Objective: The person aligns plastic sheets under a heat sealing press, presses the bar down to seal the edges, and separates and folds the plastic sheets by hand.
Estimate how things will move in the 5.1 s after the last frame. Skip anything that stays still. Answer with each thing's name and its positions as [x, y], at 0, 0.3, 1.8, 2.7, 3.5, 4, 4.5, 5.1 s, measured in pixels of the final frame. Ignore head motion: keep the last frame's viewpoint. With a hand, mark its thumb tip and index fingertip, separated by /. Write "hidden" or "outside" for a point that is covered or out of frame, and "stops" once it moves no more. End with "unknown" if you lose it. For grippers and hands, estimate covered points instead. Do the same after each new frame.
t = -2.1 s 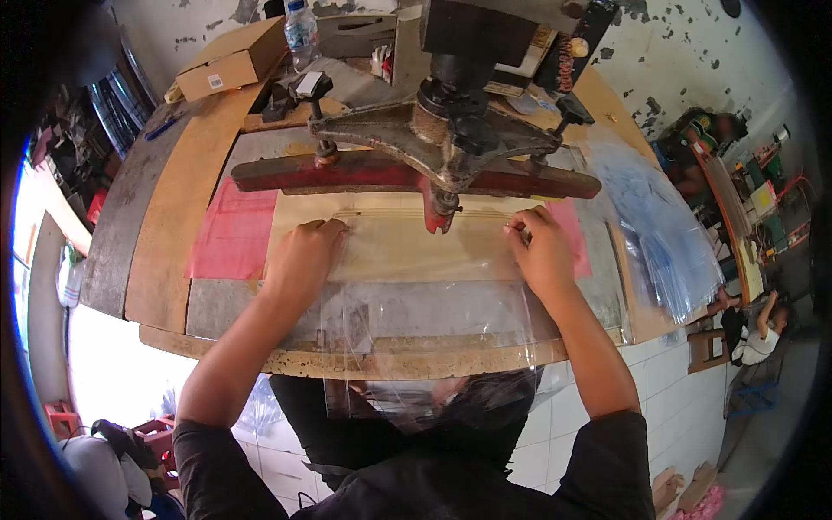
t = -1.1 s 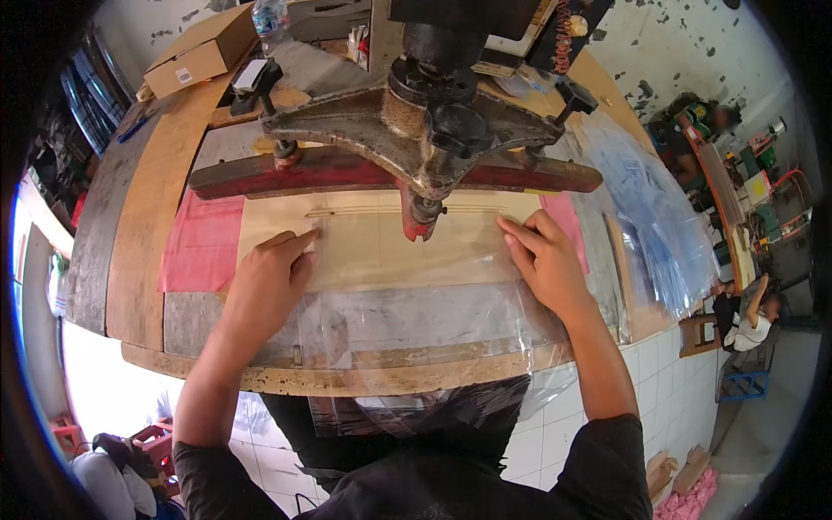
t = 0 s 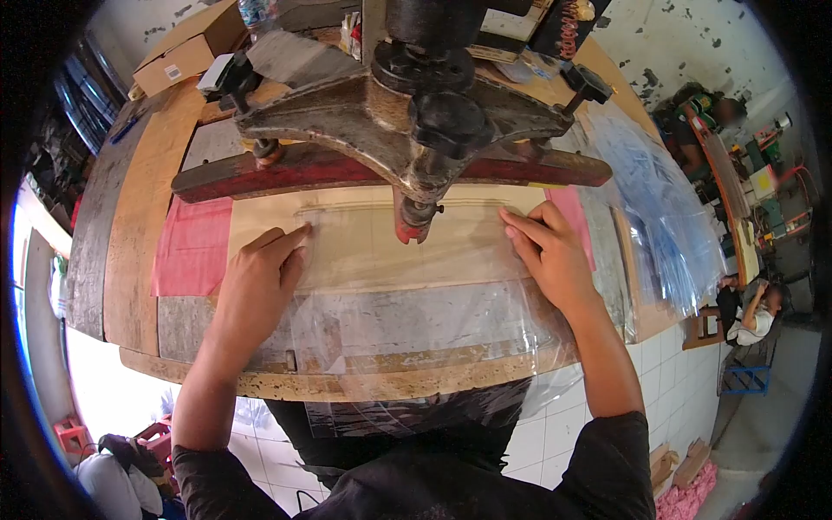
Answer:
clear plastic sheet: [413, 322] [412, 319] [418, 320] [415, 321] [415, 322] [431, 328] [431, 325] [428, 319]
left hand: [295, 254]/[304, 228] [293, 255]/[300, 230] [297, 265]/[304, 237] [298, 267]/[301, 239] [301, 268]/[305, 241] [302, 265]/[305, 244] [306, 266]/[306, 247] [308, 268]/[308, 246]

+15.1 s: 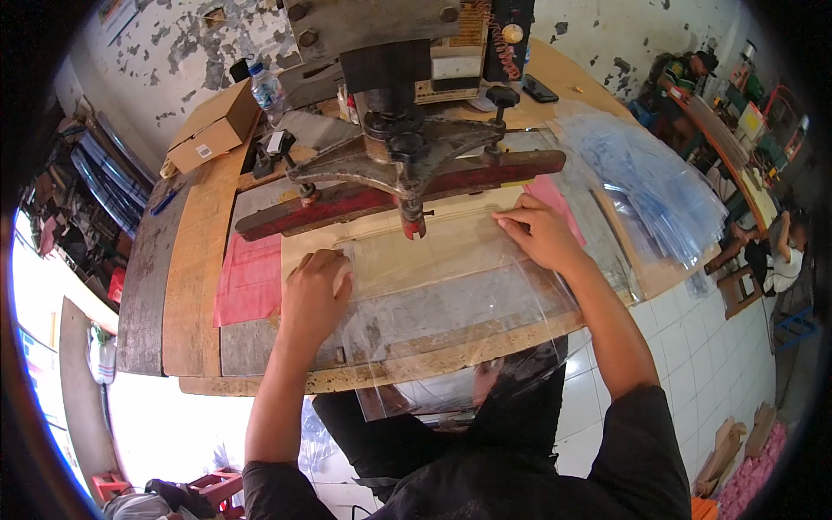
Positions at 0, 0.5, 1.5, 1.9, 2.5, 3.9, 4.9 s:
left hand: [346, 278]/[346, 262] [342, 277]/[342, 268] [339, 274]/[337, 269] [341, 272]/[338, 262] [340, 273]/[335, 265] [338, 276]/[338, 258] [320, 344]/[318, 329]
right hand: [504, 225]/[499, 217] [503, 226]/[500, 221] [501, 226]/[498, 220] [504, 226]/[501, 219] [503, 226]/[498, 219] [504, 227]/[498, 217] [572, 259]/[569, 248]

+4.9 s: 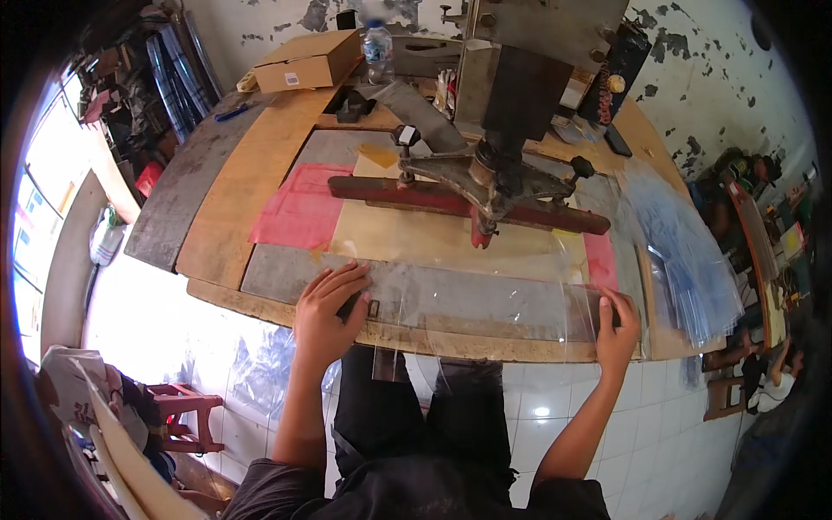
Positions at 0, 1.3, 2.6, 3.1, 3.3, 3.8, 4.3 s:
clear plastic sheet: [481, 294] [498, 300] [485, 283] [488, 280] [482, 282] [473, 285] [477, 288]
left hand: [362, 295]/[366, 280] outside/[427, 513] outside [373, 433]/[361, 422] [344, 355]/[334, 350] [346, 335]/[321, 311] [347, 331]/[320, 313]

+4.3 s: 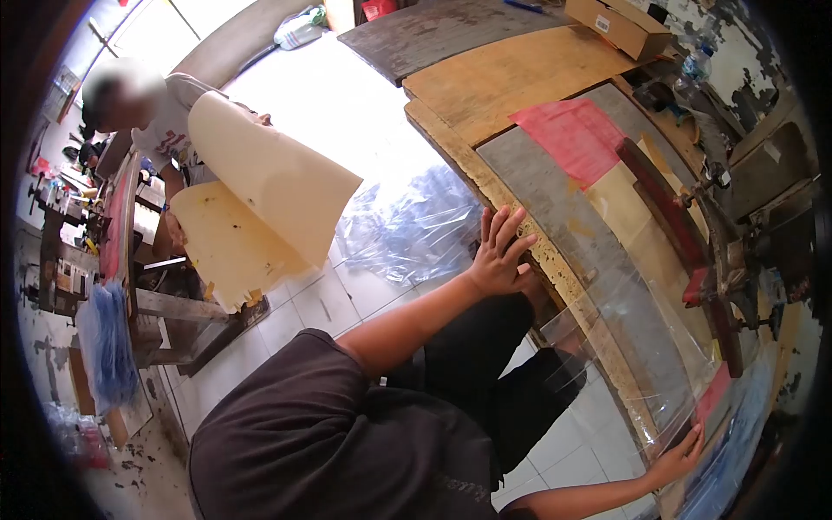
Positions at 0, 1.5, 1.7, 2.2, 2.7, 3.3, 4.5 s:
clear plastic sheet: [630, 325] [631, 346] stops
right hand: [699, 428]/[700, 423] [702, 436]/[700, 430] stops

